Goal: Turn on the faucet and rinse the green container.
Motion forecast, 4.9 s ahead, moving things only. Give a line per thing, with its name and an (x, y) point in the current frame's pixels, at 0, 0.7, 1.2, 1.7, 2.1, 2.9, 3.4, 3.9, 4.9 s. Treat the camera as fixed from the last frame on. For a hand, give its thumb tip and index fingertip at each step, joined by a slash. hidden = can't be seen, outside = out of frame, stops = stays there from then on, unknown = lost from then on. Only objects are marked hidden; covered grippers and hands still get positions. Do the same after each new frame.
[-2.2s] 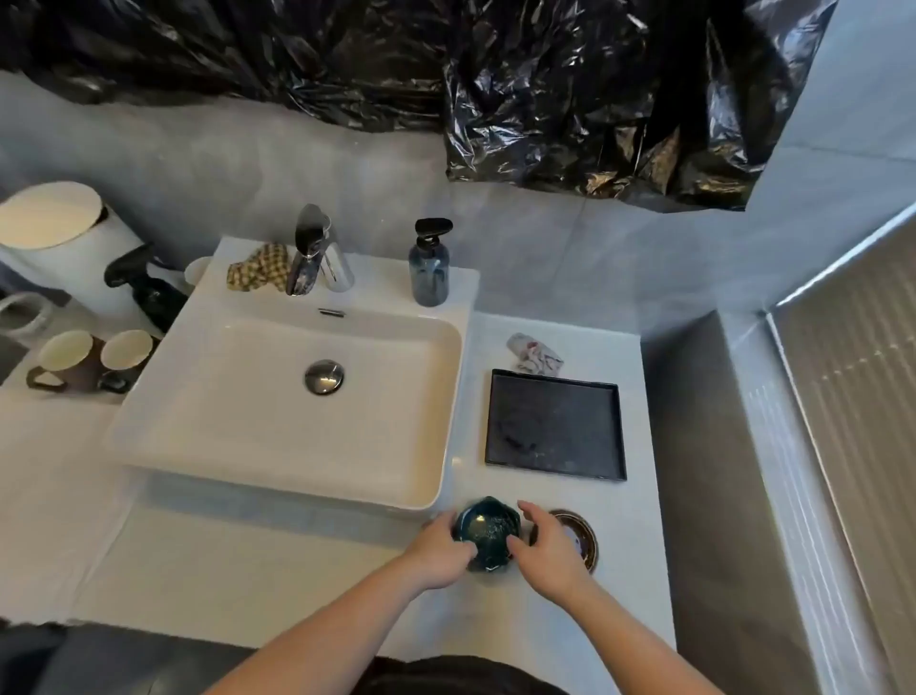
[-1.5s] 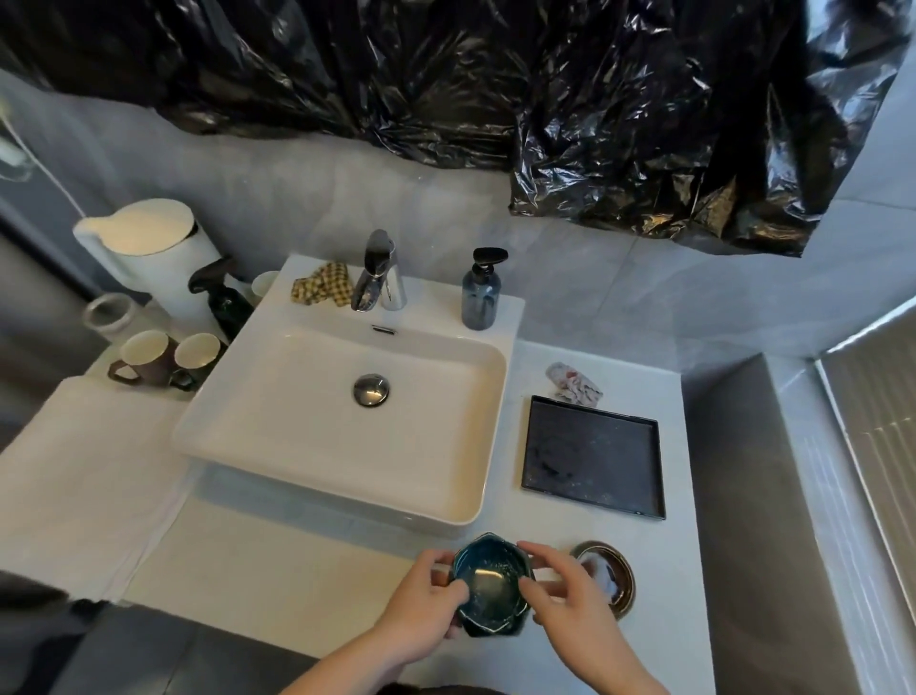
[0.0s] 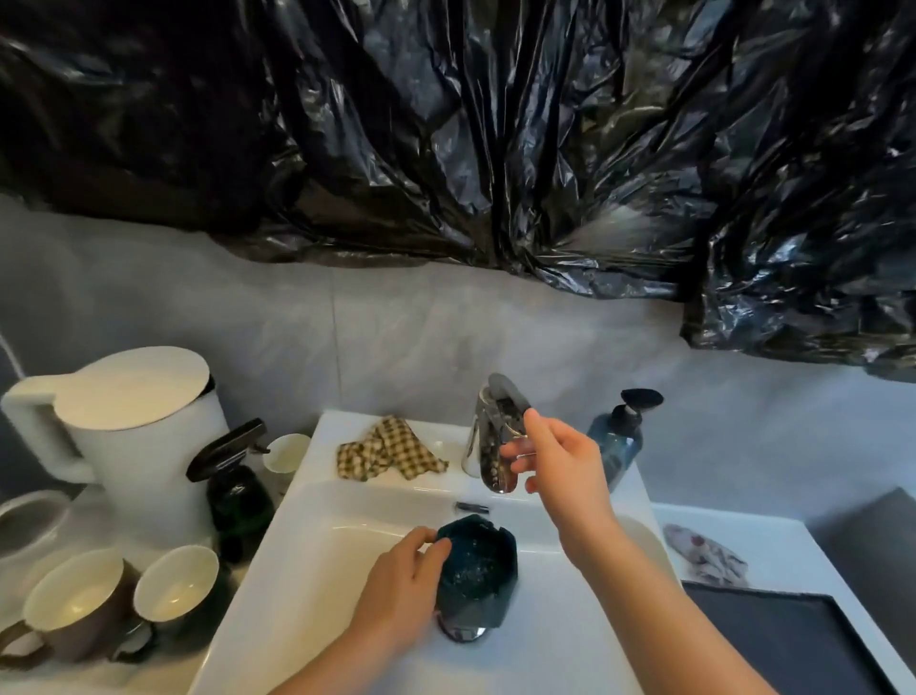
dark green faceted container: (475, 572) (477, 602) (472, 583) (475, 580) (483, 579) (493, 590) stops
left hand: (440, 533)/(448, 546) (438, 559)/(447, 581) (437, 543)/(444, 546) (438, 537)/(444, 539) (445, 541)/(453, 560) (452, 552)/(458, 571) (440, 549)/(447, 572) (444, 549)/(449, 572) (431, 553)/(440, 567)
right hand: (531, 414)/(511, 433) (530, 415)/(506, 430) (523, 411)/(515, 416) (532, 388)/(511, 403) (526, 535)/(522, 530) (540, 571)/(530, 612) (527, 565)/(512, 580) (527, 563)/(513, 584) (534, 571)/(523, 615)

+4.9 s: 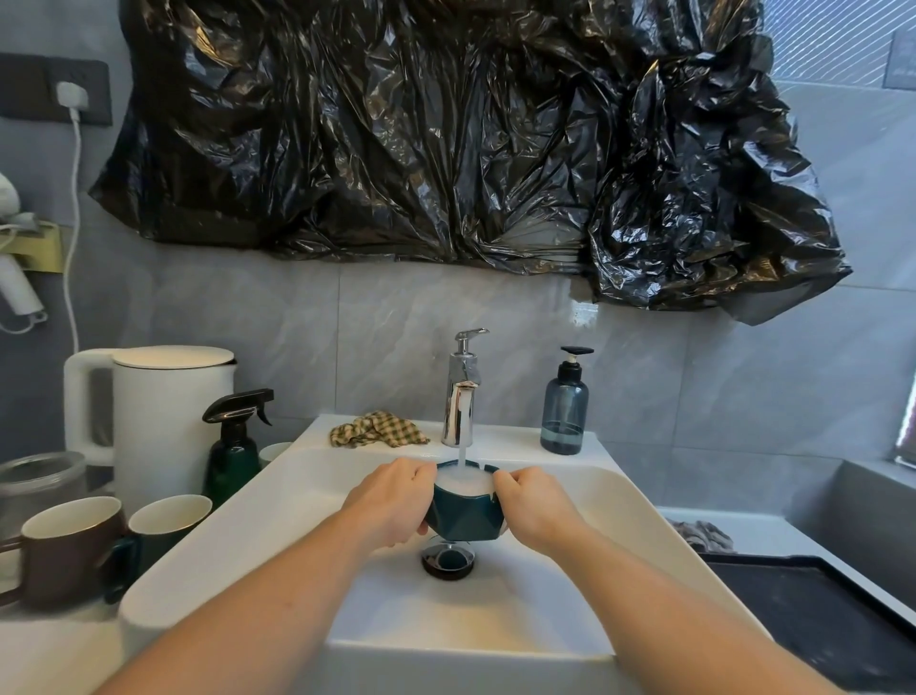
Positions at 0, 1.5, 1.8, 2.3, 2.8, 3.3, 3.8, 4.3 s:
dark green faceted container: (465, 503) (466, 490) (460, 490) (451, 486) (453, 501) stops
left hand: (413, 482)/(423, 499) (431, 469)/(436, 490) (430, 458)/(434, 448) (420, 443)/(422, 446) (416, 463)/(425, 485) (418, 465)/(424, 494) (418, 465)/(434, 476) (421, 469)/(425, 483)
right hand: (504, 471)/(498, 507) (497, 452)/(493, 481) (490, 456)/(474, 468) (483, 455)/(467, 467) (487, 466)/(476, 494) (488, 473)/(477, 507) (490, 467)/(487, 502) (486, 471)/(475, 470)

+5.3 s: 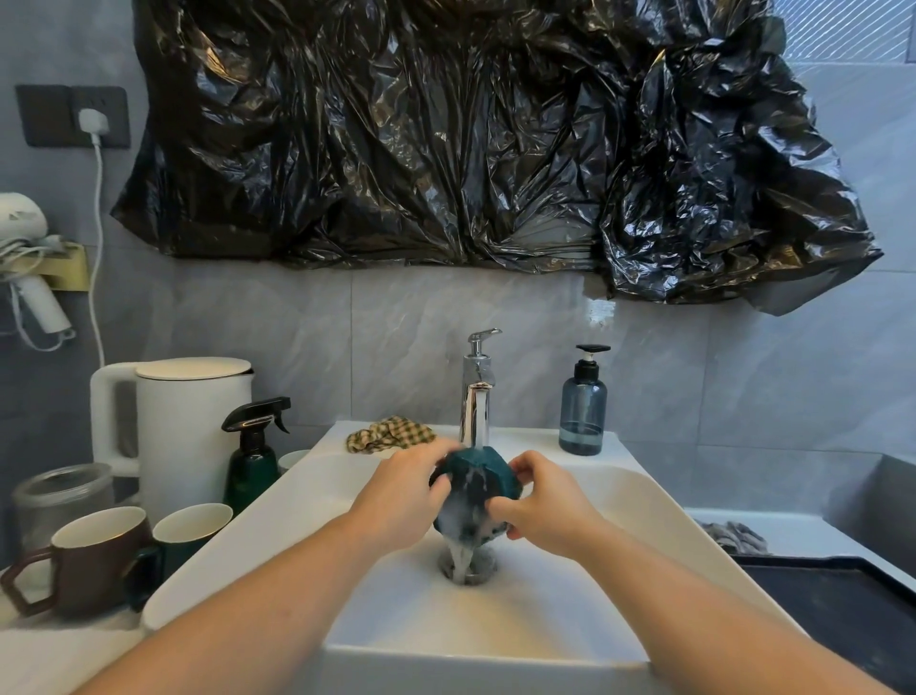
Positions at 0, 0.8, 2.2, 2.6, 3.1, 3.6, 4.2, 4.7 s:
dark green faceted container: (474, 496) (463, 483) (472, 476) (463, 464) (466, 471) (452, 465) (470, 474) (477, 494)
left hand: (446, 465)/(465, 437) (426, 483)/(438, 455) (441, 436)/(456, 453) (420, 431)/(425, 449) (422, 445)/(431, 478) (411, 457)/(431, 484) (434, 445)/(442, 485) (439, 453)/(443, 494)
right hand: (489, 504)/(501, 478) (472, 478)/(478, 451) (499, 447)/(489, 461) (489, 440)/(478, 447) (498, 439)/(483, 455) (478, 449)/(483, 431) (493, 439)/(483, 457) (505, 471)/(491, 504)

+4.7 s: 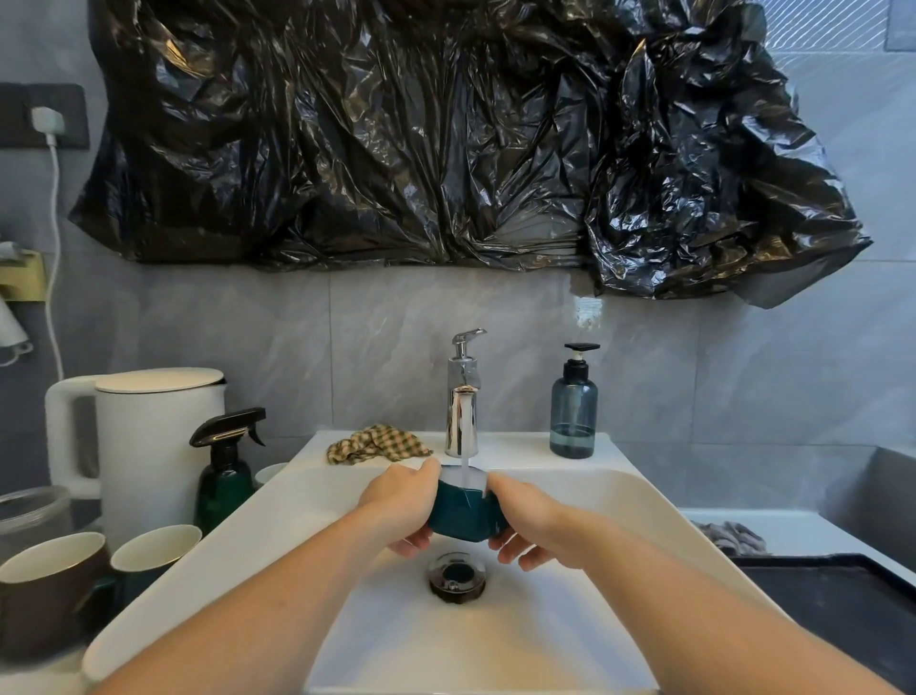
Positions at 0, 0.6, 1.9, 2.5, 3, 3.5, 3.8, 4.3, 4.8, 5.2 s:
dark green faceted container: (465, 504) (470, 520) (465, 505) (466, 496) (472, 497) (470, 501) (476, 473) (473, 487) (469, 492) (470, 481)
left hand: (423, 462)/(429, 505) (430, 504)/(432, 524) (434, 484)/(449, 475) (457, 474)/(456, 471) (452, 480)/(461, 445) (438, 470)/(458, 454) (453, 470)/(454, 450) (456, 472)/(461, 452) (437, 467)/(451, 455) (435, 480)/(448, 449)
right hand: (494, 478)/(480, 514) (493, 476)/(493, 511) (492, 493)/(470, 475) (492, 488)/(481, 468) (490, 492)/(479, 469) (486, 487)/(479, 468) (495, 474)/(495, 456) (494, 479)/(487, 465) (488, 487)/(479, 470) (482, 482)/(475, 461)

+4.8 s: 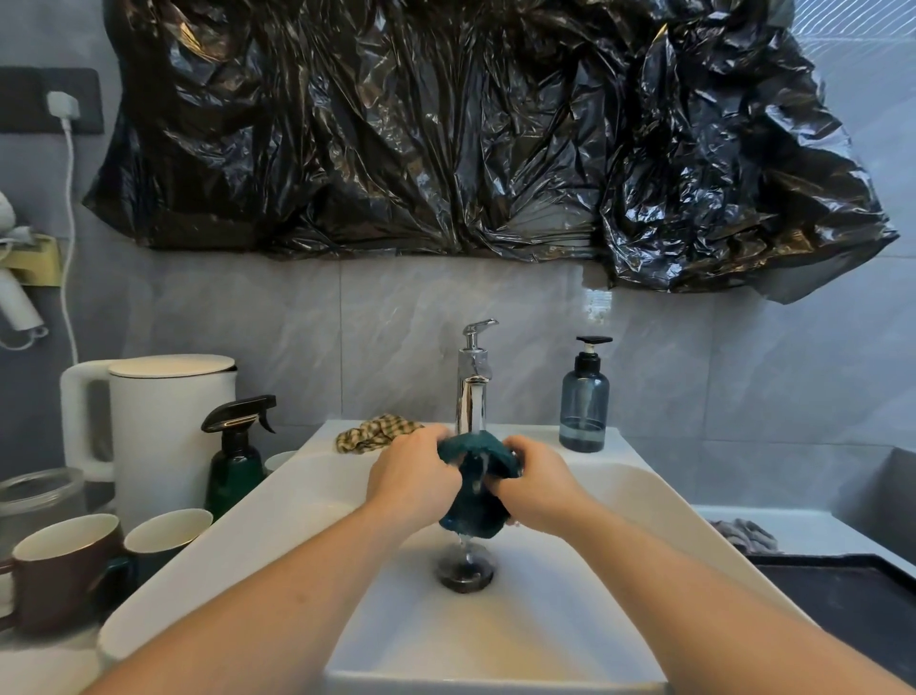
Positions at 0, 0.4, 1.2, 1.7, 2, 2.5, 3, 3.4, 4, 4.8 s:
left hand: (446, 457)/(460, 446) (444, 470)/(457, 440) (439, 454)/(454, 446) (463, 433)/(471, 447) (445, 430)/(463, 457) (432, 442)/(451, 465) stops
right hand: (497, 478)/(489, 461) (491, 474)/(484, 452) (502, 480)/(487, 462) (508, 467)/(504, 458) (502, 461)/(488, 469) (508, 454)/(497, 491) (509, 459)/(501, 496) (509, 465)/(498, 496) (504, 463)/(494, 493) (507, 454)/(498, 496)

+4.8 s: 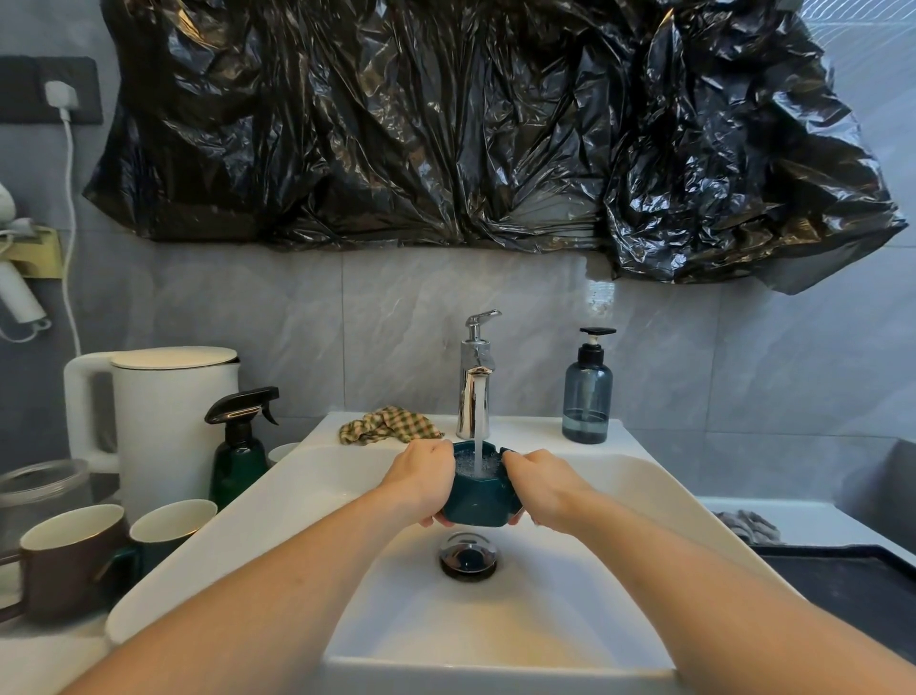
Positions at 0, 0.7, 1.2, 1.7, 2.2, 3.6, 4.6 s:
dark green faceted container: (479, 486) (479, 491) (478, 496) (476, 500) (474, 500) (479, 460) (483, 465)
left hand: (436, 437)/(453, 453) (449, 450)/(462, 476) (452, 470)/(465, 494) (438, 477)/(461, 502) (449, 477)/(454, 487) (445, 459)/(455, 430) (465, 450)/(459, 436)
right hand: (510, 445)/(501, 487) (511, 448)/(499, 486) (504, 450)/(493, 484) (503, 452)/(500, 494) (482, 447)/(473, 465) (503, 466)/(496, 449) (513, 452)/(508, 452)

